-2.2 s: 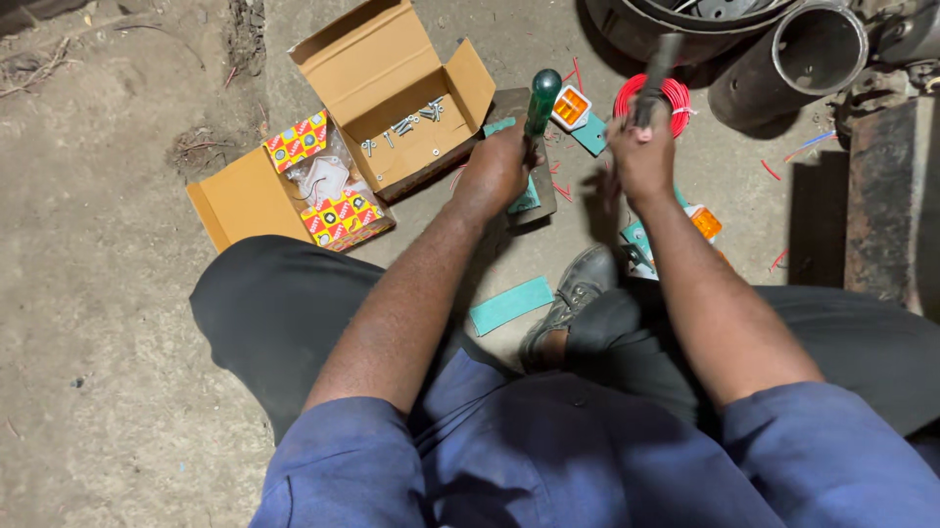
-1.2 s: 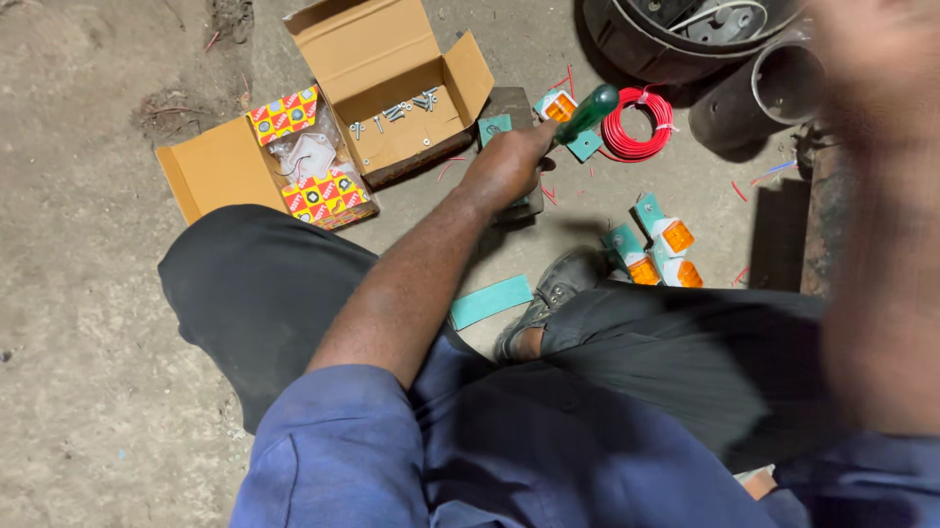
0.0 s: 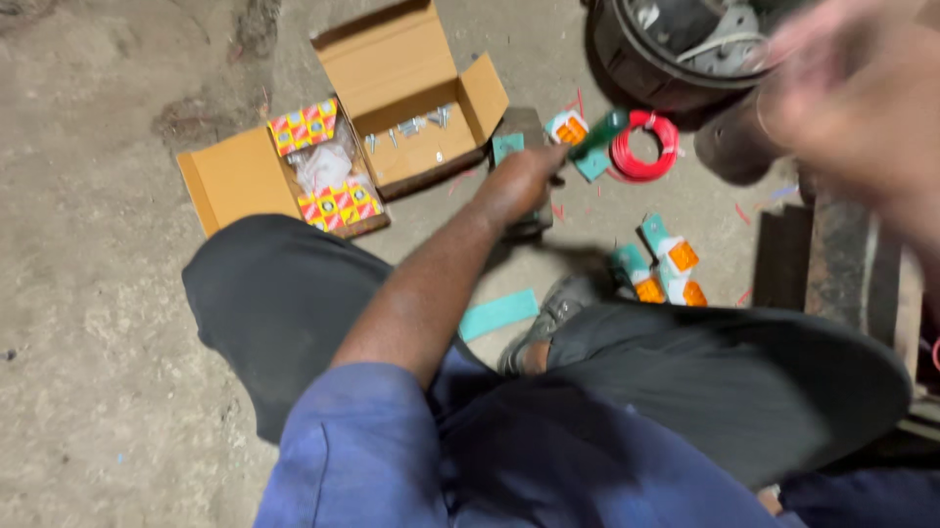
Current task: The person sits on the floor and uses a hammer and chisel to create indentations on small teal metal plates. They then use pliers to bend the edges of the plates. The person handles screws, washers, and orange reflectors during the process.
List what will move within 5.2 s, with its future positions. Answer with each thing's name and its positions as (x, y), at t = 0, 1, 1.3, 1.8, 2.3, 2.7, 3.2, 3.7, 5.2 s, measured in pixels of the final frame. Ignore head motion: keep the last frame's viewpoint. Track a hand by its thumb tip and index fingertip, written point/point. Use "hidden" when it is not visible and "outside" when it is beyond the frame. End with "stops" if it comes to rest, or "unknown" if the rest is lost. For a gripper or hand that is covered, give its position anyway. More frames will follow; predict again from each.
green-handled screwdriver: (576, 148) (563, 143) (554, 138) (605, 156) (569, 204) (556, 211) (575, 209) (565, 179) (574, 229)
pink-handled pliers: hidden (648, 146) (631, 183) (556, 244) stops
teal rectangular plate: (511, 154) (511, 154) (511, 154) (511, 154) (644, 135) (689, 73) (746, 49) (727, 6) (768, 29)
left hand: (542, 178)/(567, 152) (552, 161)/(566, 151) (532, 175)/(554, 146) (564, 167)/(575, 152) (573, 244)/(571, 203) (515, 284)/(535, 221) (553, 256)/(559, 221) (531, 238)/(543, 192) (542, 242)/(515, 249)
right hand: (750, 133)/(766, 105) (676, 186)/(705, 134) (603, 205)/(625, 202) (566, 224)/(577, 209) (600, 170)/(606, 159) (644, 120)/(651, 92) (665, 106)/(662, 56) (689, 72)/(674, 42) (767, 64)/(649, 72)

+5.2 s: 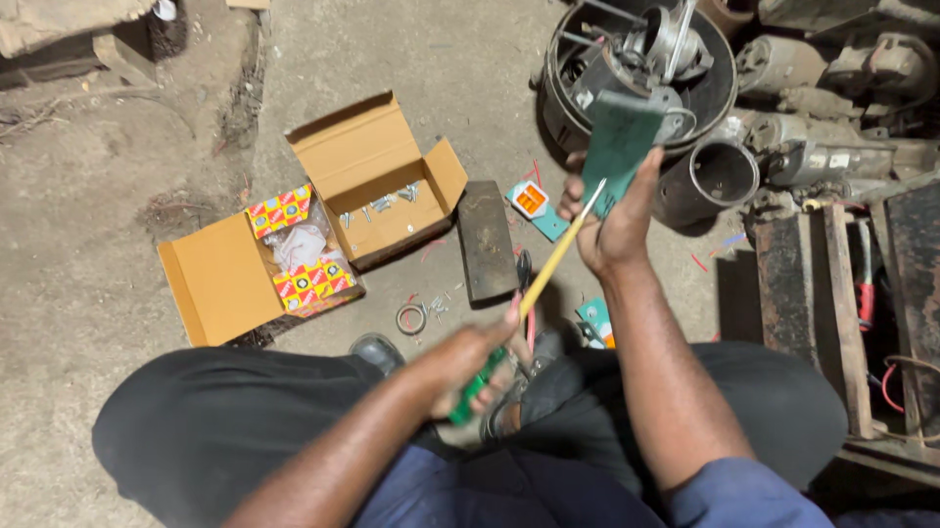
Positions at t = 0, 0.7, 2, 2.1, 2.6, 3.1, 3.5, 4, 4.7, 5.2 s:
green-handled screwdriver: (532, 293) (460, 218) (486, 261) (450, 232) (448, 239) (485, 269) (447, 296) (385, 297) (355, 298) (355, 298)
teal rectangular plate: (618, 151) (639, 138) (682, 145) (668, 146) (648, 147) (636, 148) (703, 159) (510, 219) (486, 241) (427, 240)
left hand: (502, 308)/(480, 315) (470, 290)/(465, 287) (468, 297)/(449, 286) (439, 271)/(418, 268) (439, 271)/(418, 256) (472, 315)/(457, 323) (425, 332)/(399, 342) (374, 317)/(372, 314) (464, 242)/(472, 241) (433, 237)/(431, 235)
right hand: (669, 148)/(577, 156) (695, 152)/(619, 140) (681, 144)/(603, 139) (669, 147)/(598, 140) (666, 151)/(594, 142) (653, 150)/(589, 147) (720, 150)/(660, 159) (510, 228)/(516, 209) (492, 241)/(486, 235) (516, 318)/(542, 300)

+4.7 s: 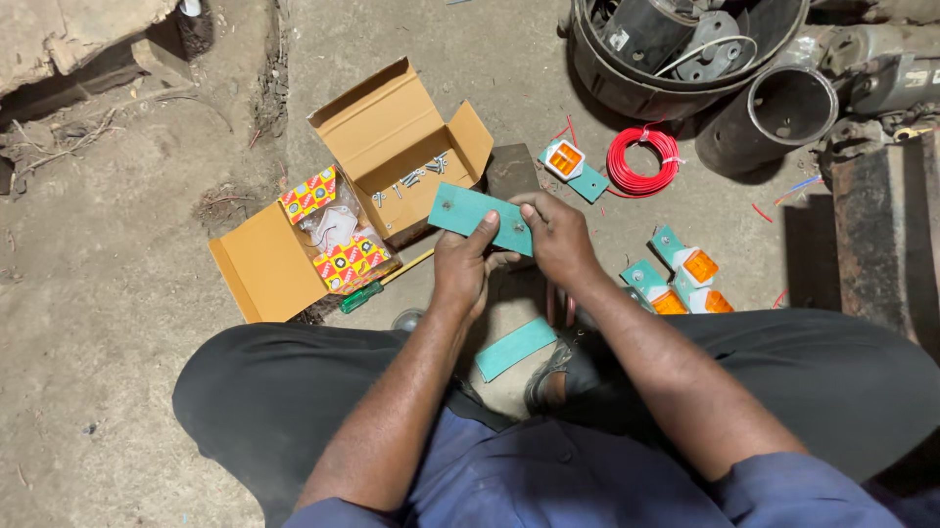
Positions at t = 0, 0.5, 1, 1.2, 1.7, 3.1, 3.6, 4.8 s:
pink-handled pliers: (560, 301) (557, 269) (557, 200) (527, 184) (532, 217) (508, 267) (506, 233) (497, 224)
teal rectangular plate: (482, 219) (452, 217) (453, 214) (467, 208) (447, 190) (456, 192) (462, 203) (476, 219)
left hand: (489, 213)/(499, 211) (459, 210)/(458, 208) (461, 205)/(463, 204) (472, 202)/(475, 200) (455, 186)/(457, 181) (455, 167)/(476, 182) (444, 158)/(478, 198) (447, 161)/(483, 188)
right hand: (520, 210)/(513, 203) (555, 287)/(582, 266) (584, 237)/(575, 218) (579, 215)/(572, 200) (556, 253)/(547, 225) (563, 286)/(545, 275) (588, 236)/(569, 212) (576, 226)/(574, 191)

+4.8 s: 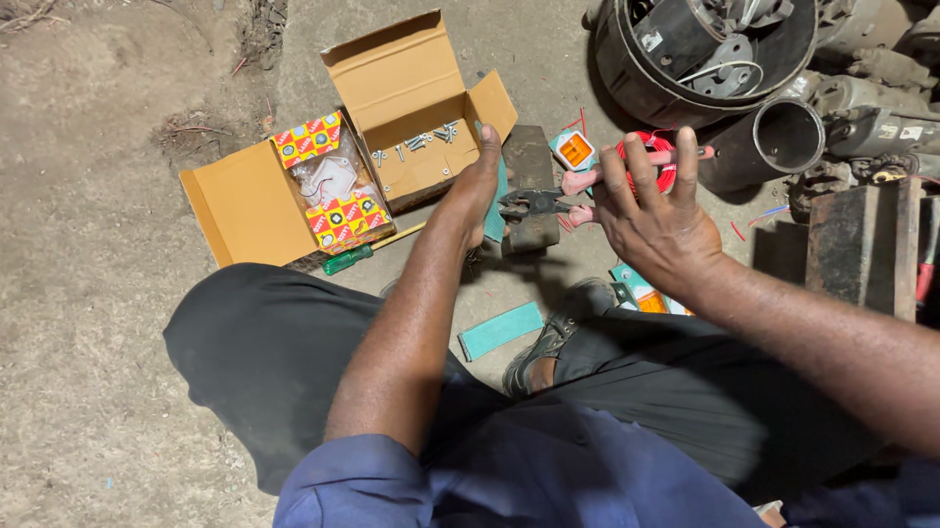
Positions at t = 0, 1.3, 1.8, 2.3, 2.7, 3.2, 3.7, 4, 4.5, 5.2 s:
pink-handled pliers: (585, 197) (638, 187) (628, 199) (568, 247) (639, 173) (641, 173) (639, 171) (622, 201) (562, 245) (633, 177)
teal rectangular plate: (496, 194) (571, 124) (555, 157) (519, 153) (526, 148) (551, 141) (550, 145) (549, 146) (536, 160) (531, 171)
left hand: (485, 128)/(503, 164) (472, 119)/(525, 132) (539, 140)/(572, 172) (479, 118)/(551, 156) (516, 120)/(541, 149) (547, 128)/(552, 139) (543, 134)/(548, 154) (543, 141)/(542, 150) (490, 115)/(551, 139) (528, 130)/(546, 161)
right hand: (610, 214)/(615, 180) (652, 245)/(642, 235) (664, 247)/(646, 227) (577, 317)/(553, 278) (680, 226)/(677, 179) (678, 208)/(694, 184) (685, 197)/(700, 182) (641, 233)/(629, 215) (562, 306)/(541, 285) (667, 216)/(669, 179)

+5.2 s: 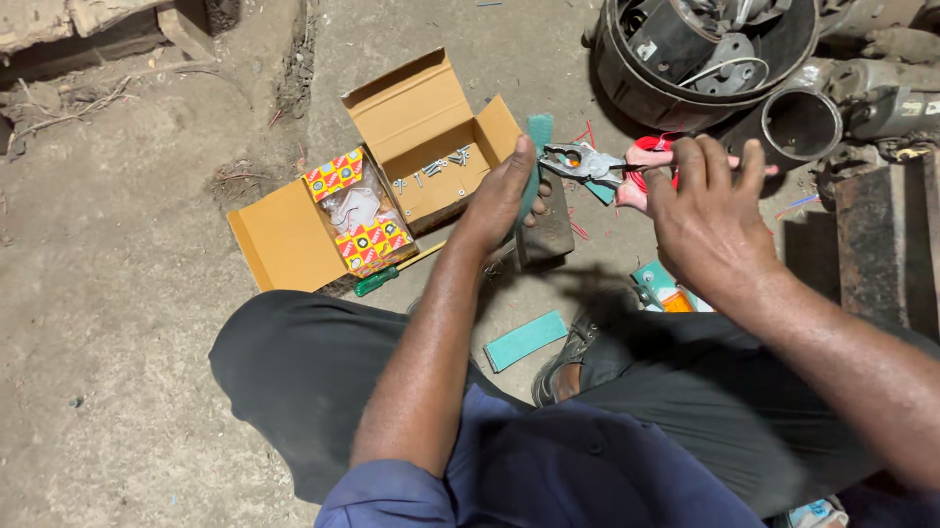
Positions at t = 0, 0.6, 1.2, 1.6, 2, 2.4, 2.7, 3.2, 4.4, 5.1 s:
pink-handled pliers: (626, 173) (560, 244) (581, 263) (608, 259) stops
teal rectangular plate: (532, 179) (529, 191) (462, 144) (501, 187) (525, 232) (660, 166) (766, 157) (733, 150) (566, 228) (555, 224)
teal rectangular plate: (526, 340) (526, 340) (526, 340) (526, 340) (526, 340) (526, 340) (522, 337) (552, 301) (555, 293) (552, 291)
left hand: (522, 140)/(548, 170) (503, 152)/(541, 181) (463, 107)/(471, 112) (497, 170)/(499, 156) (526, 213)/(527, 204) (530, 309)/(519, 301) (537, 336)/(531, 321) (556, 321)/(537, 294) (563, 313)/(536, 288) (561, 309)/(534, 286)
right hand: (665, 207)/(663, 172) (578, 285)/(548, 261) (579, 289)/(592, 282) (599, 265)/(620, 260) (546, 216)/(534, 213) (676, 134)/(673, 136) (777, 115)/(774, 109) (750, 113)/(747, 100) (573, 210)/(573, 211) (592, 217)/(588, 211)

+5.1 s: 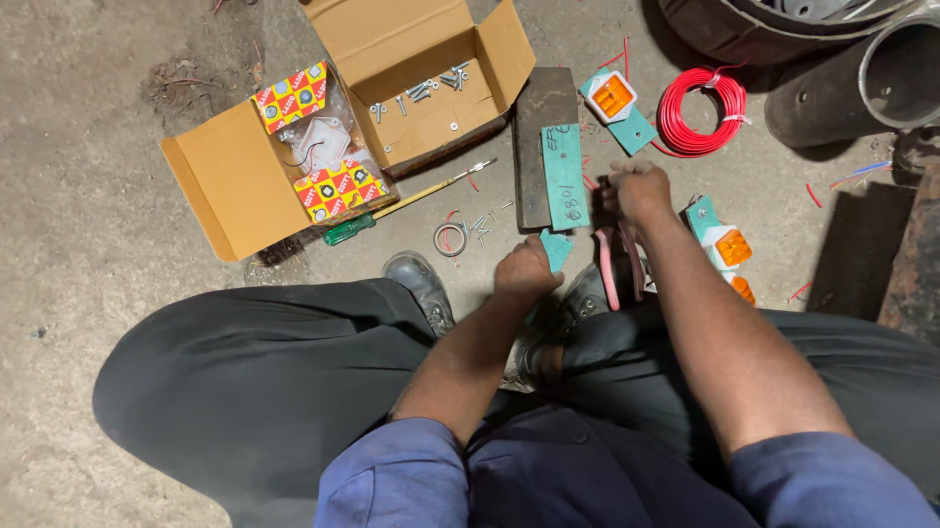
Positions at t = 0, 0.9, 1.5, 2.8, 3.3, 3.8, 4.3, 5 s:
green-handled screwdriver: (408, 201) (408, 201) (408, 201) (438, 31) (473, 83) (505, 98) (506, 111) (528, 130)
teal rectangular plate: (564, 176) (562, 173) (636, 179) stops
teal rectangular plate: (551, 254) (537, 278) (537, 278) (554, 161) (547, 179) (557, 199) stops
left hand: (559, 273)/(531, 244) (468, 209)/(462, 217) (408, 187)/(410, 195) (520, 64)/(501, 62) (513, 112)/(500, 106) (529, 136)/(523, 125) (528, 144)/(527, 130) (543, 160)/(539, 149)
right hand: (609, 173)/(606, 163) (578, 199)/(600, 197) (654, 196)/(671, 181) (557, 207)/(587, 174) (545, 226)/(585, 193) (555, 246)/(593, 213) (562, 244)/(594, 201) (560, 234)/(590, 192)

